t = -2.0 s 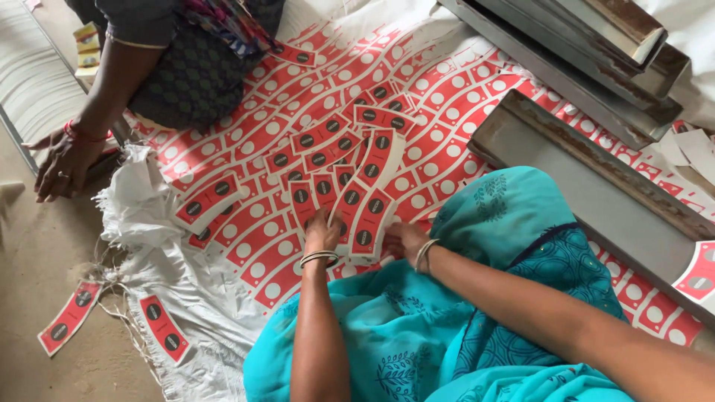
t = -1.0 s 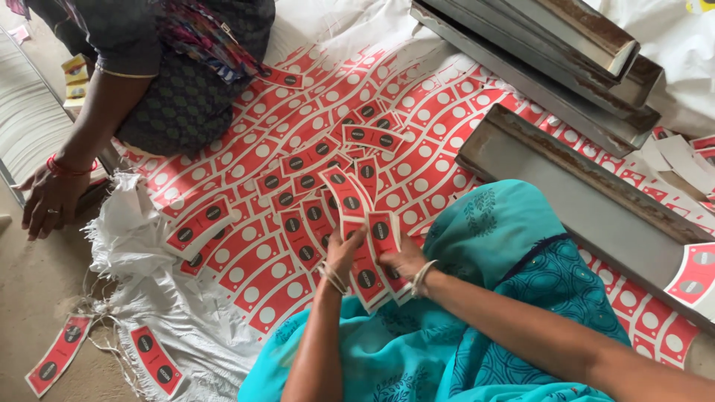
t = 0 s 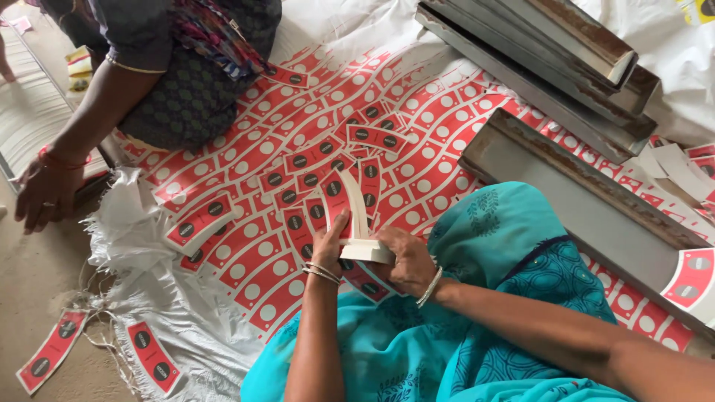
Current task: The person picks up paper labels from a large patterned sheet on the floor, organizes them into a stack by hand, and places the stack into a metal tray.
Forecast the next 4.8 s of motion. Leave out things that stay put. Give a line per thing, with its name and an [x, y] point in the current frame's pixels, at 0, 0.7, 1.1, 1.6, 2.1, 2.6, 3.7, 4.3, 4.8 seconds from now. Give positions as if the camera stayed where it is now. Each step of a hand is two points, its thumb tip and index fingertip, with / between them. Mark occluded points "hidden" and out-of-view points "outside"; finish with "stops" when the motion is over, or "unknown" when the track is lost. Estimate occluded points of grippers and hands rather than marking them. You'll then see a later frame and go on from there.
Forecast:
stack of red paper labels: [345, 212] [354, 212] [336, 219] [314, 230] [328, 234] [309, 232] [315, 227] [294, 222] [270, 220]
bunch of red paper labels: [366, 252] [360, 254] [358, 262] [353, 278] [362, 246] [334, 284] [360, 229] [334, 317] [344, 312]
left hand: [346, 212]/[352, 221] [341, 212]/[358, 222] [348, 218]/[343, 230] [318, 211]/[310, 213] [333, 215]/[331, 220] [314, 213]/[293, 232] [322, 210]/[316, 213] [318, 221]/[298, 232] [296, 218]/[290, 225]
right hand: [371, 267]/[371, 243] [367, 276]/[358, 249] [367, 270]/[366, 250] [372, 311]/[361, 283] [363, 249]/[360, 219] [353, 294]/[344, 264] [368, 256]/[369, 232] [345, 331]/[333, 308] [357, 346]/[336, 318]

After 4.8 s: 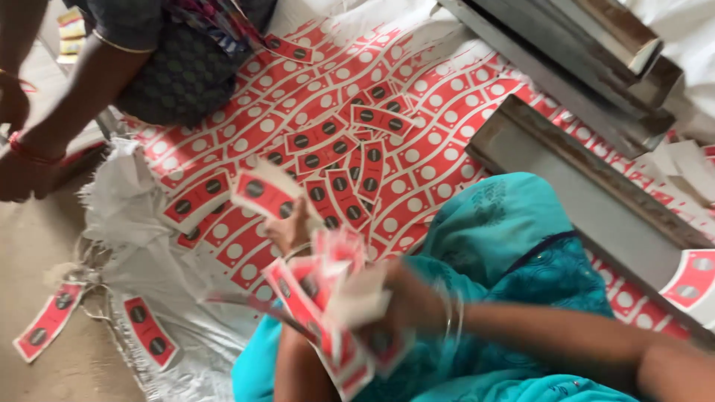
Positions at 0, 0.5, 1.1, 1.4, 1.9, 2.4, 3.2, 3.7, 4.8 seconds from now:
stack of red paper labels: [274, 199] [277, 191] [306, 173] [306, 176] [286, 185] [333, 172] [355, 179] [420, 126] [507, 125]
bunch of red paper labels: [355, 313] [394, 228] [399, 219] [394, 213] [394, 213] [394, 213] hidden hidden hidden
left hand: [300, 198]/[294, 205] [310, 197]/[291, 204] [341, 195]/[315, 181] [338, 192]/[311, 187] [315, 184]/[295, 193] [336, 197]/[316, 171] [367, 219]/[330, 175] [261, 199]/[261, 201] [277, 207]/[272, 206]
right hand: [362, 336]/[340, 306] [393, 218]/[395, 213] [409, 198]/[417, 187] [366, 209]/[367, 192] [331, 240]/[336, 232] [326, 278]/[335, 275] [348, 201]/[350, 183] [405, 147]/[413, 130] [517, 136]/[517, 119]

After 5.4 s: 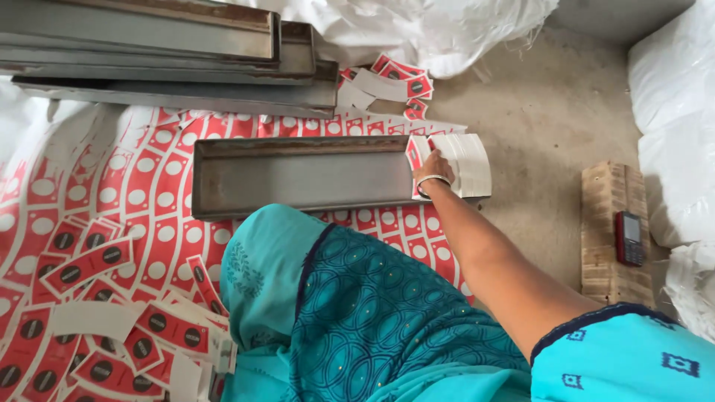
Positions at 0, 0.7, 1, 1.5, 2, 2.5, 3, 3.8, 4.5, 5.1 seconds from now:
stack of red paper labels: [422, 165] [432, 190] [432, 190] hidden hidden hidden hidden hidden hidden hidden
white-backed paper label: [94, 319] [94, 319] [94, 319] [94, 319] [94, 319] [94, 319] [94, 319] [94, 319] [94, 319] [116, 285]
left hand: [137, 371]/[134, 373] outside outside outside outside outside outside outside outside outside
right hand: [418, 173]/[436, 156] [341, 169]/[339, 154] [194, 371]/[158, 358] [174, 387]/[172, 361] [148, 325]/[147, 318] outside outside/[143, 383] outside outside [143, 303]/[138, 293]

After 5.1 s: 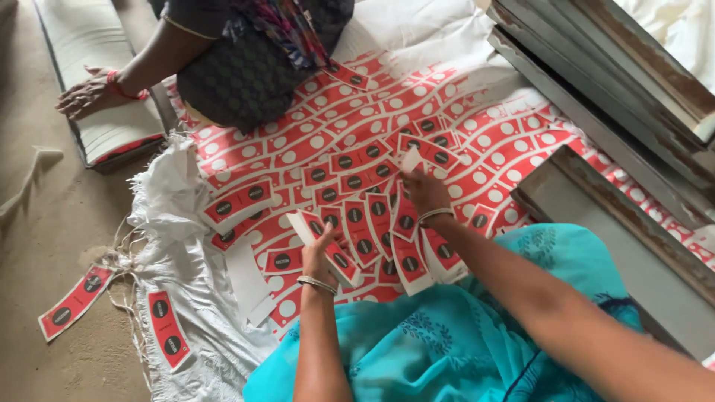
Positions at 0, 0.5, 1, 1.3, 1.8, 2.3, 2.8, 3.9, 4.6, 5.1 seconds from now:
stack of red paper labels: [326, 246] [302, 228] [314, 241] [316, 241] [313, 237] [310, 235] [340, 238] [329, 217] [337, 227] [330, 221]
left hand: [330, 225]/[332, 227] [308, 214]/[301, 207] [323, 225]/[312, 226] [324, 225]/[315, 229] [323, 227]/[317, 229] [321, 226]/[309, 232] [321, 209]/[353, 197] [344, 213]/[332, 200] [358, 215]/[348, 207] [326, 211]/[315, 210]
right hand: [406, 186]/[404, 178] [353, 232]/[369, 219] [372, 217]/[387, 177] [372, 226]/[378, 178] [376, 217]/[375, 187] [366, 226]/[372, 221] [426, 196]/[413, 181] [483, 166]/[479, 161] [406, 198]/[408, 188] [434, 160]/[437, 165]

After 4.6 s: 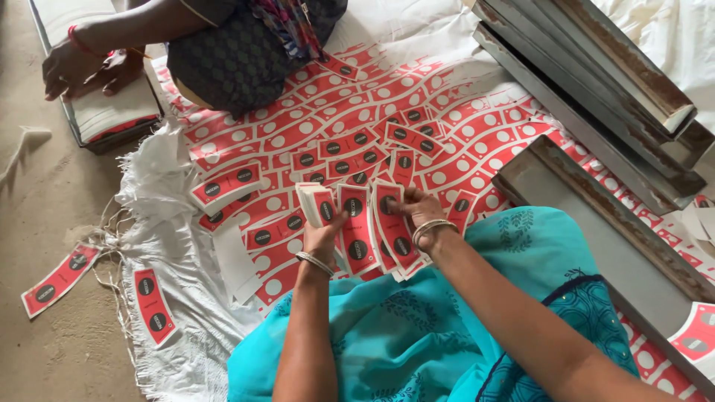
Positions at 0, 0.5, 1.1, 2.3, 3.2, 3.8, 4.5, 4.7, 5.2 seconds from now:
stack of red paper labels: [326, 223] [319, 219] [361, 236] [466, 241] [645, 235] [683, 268] [712, 321] [699, 333] [699, 333]
left hand: [347, 213]/[338, 205] [317, 208]/[306, 207] [335, 210]/[367, 205] [409, 240]/[434, 228] [425, 263]/[418, 241] [400, 254]/[398, 236] [370, 264]/[370, 245] [380, 263]/[377, 243] [456, 320]/[454, 296]
right hand: [394, 200]/[396, 191] [421, 162]/[424, 166] [358, 204]/[371, 193] [437, 257]/[438, 236] [601, 237]/[601, 236] [649, 271]/[646, 270] [648, 344]/[647, 329] [624, 325]/[631, 309] [530, 220]/[528, 209]

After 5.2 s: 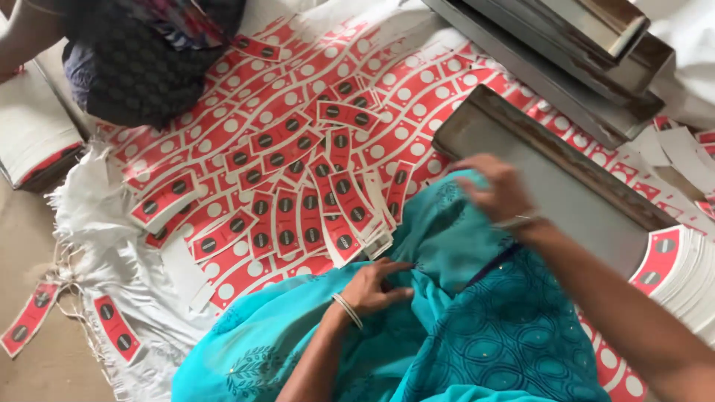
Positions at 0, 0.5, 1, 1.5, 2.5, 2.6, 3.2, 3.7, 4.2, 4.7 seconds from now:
stack of red paper labels: [352, 212] [342, 212] [340, 189] [341, 219] [335, 234] [335, 234] [377, 312] [237, 232] [243, 231] [253, 229]
single red paper label: [398, 190] [398, 190] [398, 190] [398, 190] [398, 190] [398, 190] [398, 190] [353, 203] [344, 202] hidden
left hand: [406, 292]/[405, 267] [326, 222]/[315, 222] [345, 223]/[331, 198] [308, 201]/[315, 199] [295, 219]/[339, 202] [337, 218]/[349, 212] [378, 266]/[386, 274] [186, 222]/[210, 203] [195, 218]/[222, 200] [215, 208]/[234, 200]
right hand: [462, 183]/[460, 171] [351, 217]/[375, 175] [344, 205]/[356, 189] [368, 219]/[362, 201] [339, 233]/[343, 206] [351, 212]/[354, 199] [384, 187]/[400, 168] [358, 188]/[359, 175] [342, 182]/[340, 185] [334, 207]/[340, 200]

